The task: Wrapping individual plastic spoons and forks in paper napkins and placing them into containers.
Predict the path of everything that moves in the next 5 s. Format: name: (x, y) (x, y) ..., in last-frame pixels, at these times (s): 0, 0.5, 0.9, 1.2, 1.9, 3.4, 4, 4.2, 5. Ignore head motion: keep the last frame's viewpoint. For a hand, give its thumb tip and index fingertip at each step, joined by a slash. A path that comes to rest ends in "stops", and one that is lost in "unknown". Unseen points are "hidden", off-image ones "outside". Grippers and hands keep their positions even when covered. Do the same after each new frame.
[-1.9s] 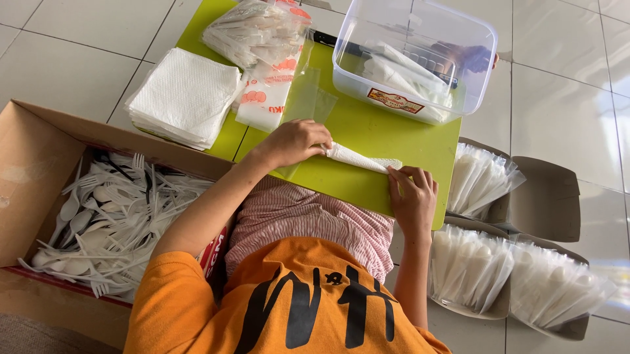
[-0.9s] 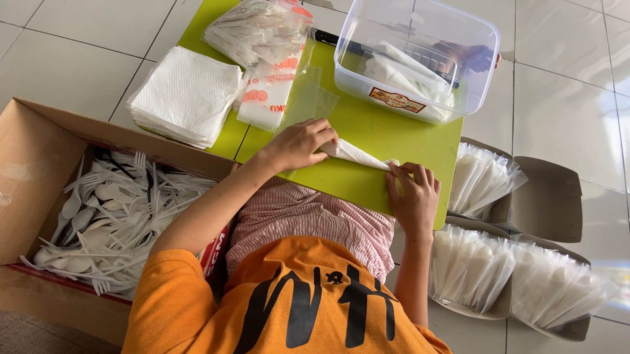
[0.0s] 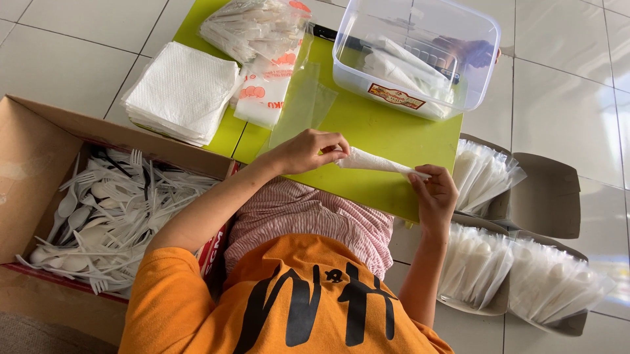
napkin-wrapped cutlery bundle: (377, 162) (381, 169) (378, 168) (376, 168) (379, 157) (385, 129) (370, 133) (370, 133) (367, 154)
clear plastic sleeve: (295, 110) (295, 110) (295, 110) (295, 110) (295, 110) (295, 110) (298, 121) (301, 127) (306, 127)
left hand: (342, 155)/(347, 153) (340, 167)/(351, 155) (338, 155)/(345, 152) (338, 151)/(350, 141) (341, 154)/(353, 138) (298, 153)/(299, 141) (297, 190)/(301, 152) (294, 183)/(301, 162) (308, 139)/(311, 135)
right hand: (413, 175)/(419, 169) (412, 181)/(419, 173) (410, 184)/(417, 174) (412, 183)/(417, 174) (410, 181)/(414, 173) (348, 167)/(353, 167) (343, 166)/(349, 165) (345, 165)/(351, 165) (336, 176)/(340, 171)

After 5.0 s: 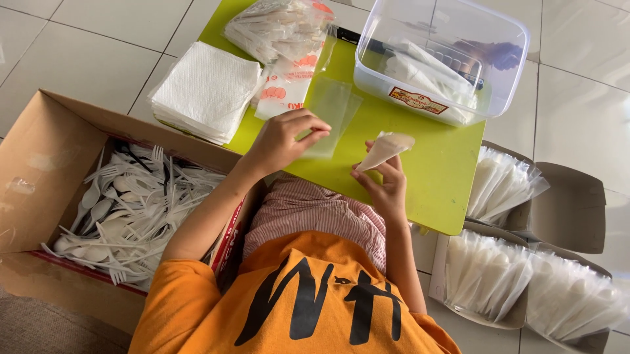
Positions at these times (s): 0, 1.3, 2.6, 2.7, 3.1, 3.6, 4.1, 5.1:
napkin-wrapped cutlery bundle: (383, 151) (387, 146) (303, 156) (301, 156) (314, 164) (442, 141) (450, 144) (444, 142)
clear plastic sleeve: (326, 119) (347, 144) (318, 97) (315, 63) (293, 50) (356, 240) (338, 185) (342, 183)
clear plastic sleeve: (338, 118) hidden (321, 136) (316, 136) (305, 133) stops
left hand: (324, 133)/(328, 129) (335, 145)/(349, 134) (344, 52)/(347, 47) (317, 32)/(340, 9) (280, 92)/outside (360, 246)/(371, 234) (368, 159)/(380, 149) (367, 164)/(371, 160)
right hand: (351, 172)/(354, 167) (358, 171)/(361, 163) (325, 187)/(334, 185) (324, 187)/(333, 185) (334, 183)/(339, 180) (381, 161)/(381, 161) (392, 159)/(392, 156) (384, 161)/(383, 160)

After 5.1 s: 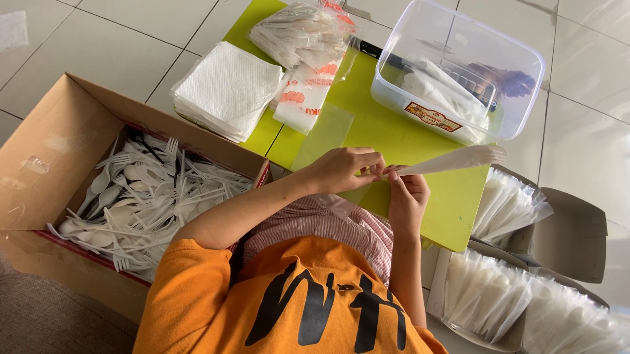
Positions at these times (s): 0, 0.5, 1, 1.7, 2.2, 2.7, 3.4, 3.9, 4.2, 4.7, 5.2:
napkin-wrapped cutlery bundle: (453, 160) (462, 176) (452, 172) (448, 173) (452, 172) (444, 165) (431, 179) (431, 178) (412, 175) (371, 186) (369, 194)
clear plastic sleeve: (352, 195) (352, 197) (351, 200) (355, 202) (362, 201) (358, 199) (355, 198) (357, 203) (360, 205) (372, 206) (372, 209)
left hand: (375, 177)/(380, 173) (373, 177)/(375, 184) (374, 179)/(375, 182) (386, 182)/(383, 175) (388, 176)/(383, 178) (388, 176)/(387, 175) (382, 174)/(385, 170) (387, 190)/(388, 182) (387, 193)/(389, 184) (392, 175)/(391, 171) (386, 163)/(387, 156)
right hand: (392, 175)/(392, 174) (397, 179)/(397, 177) (387, 177)/(388, 177) (389, 178)/(390, 178) (397, 176)/(398, 171) (399, 172)/(402, 159) (483, 194)/(480, 180) (475, 183)/(483, 168) (451, 169)/(455, 154) (400, 162)/(401, 150) (386, 168)/(381, 157)

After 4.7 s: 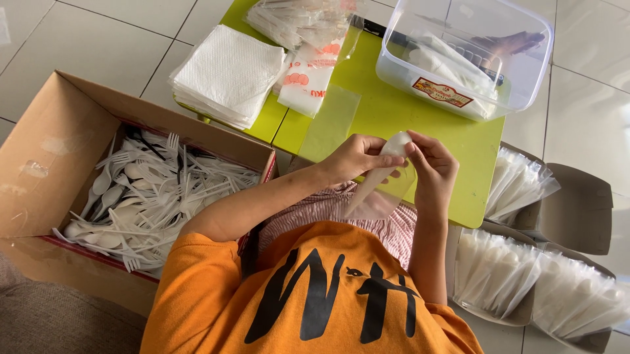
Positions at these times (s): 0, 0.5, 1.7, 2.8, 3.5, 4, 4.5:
napkin-wrapped cutlery bundle: (379, 172) (378, 180) (396, 180) (534, 185) hidden hidden hidden
clear plastic sleeve: (381, 192) (382, 195) (405, 184) (543, 190) hidden hidden hidden
left hand: (402, 160)/(400, 155) (395, 147)/(395, 140) (410, 150)/(409, 143) (522, 160)/(532, 150) (373, 120)/(380, 122) (106, 161)/(104, 172) (156, 198)/(147, 197)
right hand: (409, 146)/(410, 133) (395, 153)/(389, 141) (404, 187)/(410, 181) (539, 190)/(545, 188) (442, 67)/(440, 68) (295, 24)/(288, 3) (204, 183)/(200, 182)

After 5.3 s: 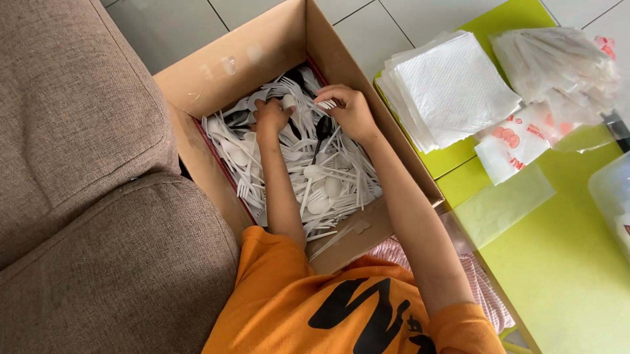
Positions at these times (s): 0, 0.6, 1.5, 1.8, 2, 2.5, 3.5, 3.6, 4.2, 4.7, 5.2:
white plastic fork and spoon: (328, 104) (320, 90) (319, 107) (284, 89) (284, 100) (433, 120) (509, 180) (507, 179) (584, 225) outside (541, 255)
white paper napkin: (455, 88) (455, 88) (455, 88) (455, 88) (455, 88) (455, 88) (462, 100) (464, 98) (523, 116) (552, 256) (555, 252)
left hand: (294, 108)/(279, 106) (290, 88)/(282, 90) (312, 55)/(321, 49) (251, 53)/(268, 51) (245, 64)/(258, 60) (378, 78)/(396, 48) (442, 151)/(447, 144) (444, 146)/(449, 142) (517, 170)/(531, 163) (518, 294)/(517, 276) (530, 282)/(531, 279)
right hand: (321, 107)/(316, 100) (317, 105)/(321, 76) (317, 100)/(319, 99) (313, 121)/(310, 112) (316, 130)/(312, 117) (435, 172)/(438, 156) (528, 216)/(534, 210) (529, 215)/(534, 209) (593, 261)/(597, 261) outside (558, 292)/(562, 284)

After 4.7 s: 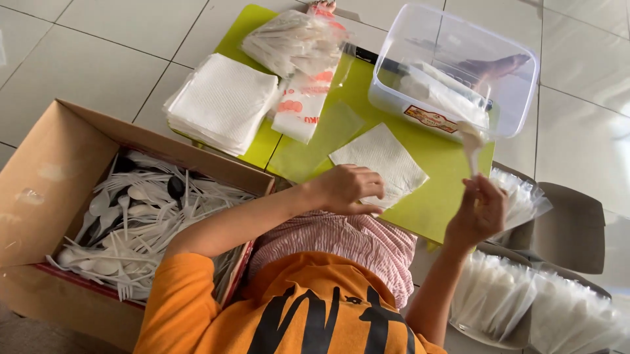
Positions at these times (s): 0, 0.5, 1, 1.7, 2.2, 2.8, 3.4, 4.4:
white plastic fork and spoon: (471, 150) (369, 170) (379, 186) (380, 182) (379, 184) (377, 187) (373, 187) hidden
left hand: (382, 208)/(378, 195) (377, 194)/(377, 191) (364, 183)/(365, 185) (365, 181)/(366, 182) (362, 183)/(364, 183) (361, 186)/(361, 186) (360, 186)/(359, 185) (346, 185)/(363, 179)
right hand: (469, 179)/(477, 177) (398, 186)/(394, 179) (398, 194)/(399, 188) (419, 197)/(409, 180) (417, 198)/(407, 188) (411, 198)/(404, 188) (372, 214)/(376, 200) (388, 177)/(385, 174)

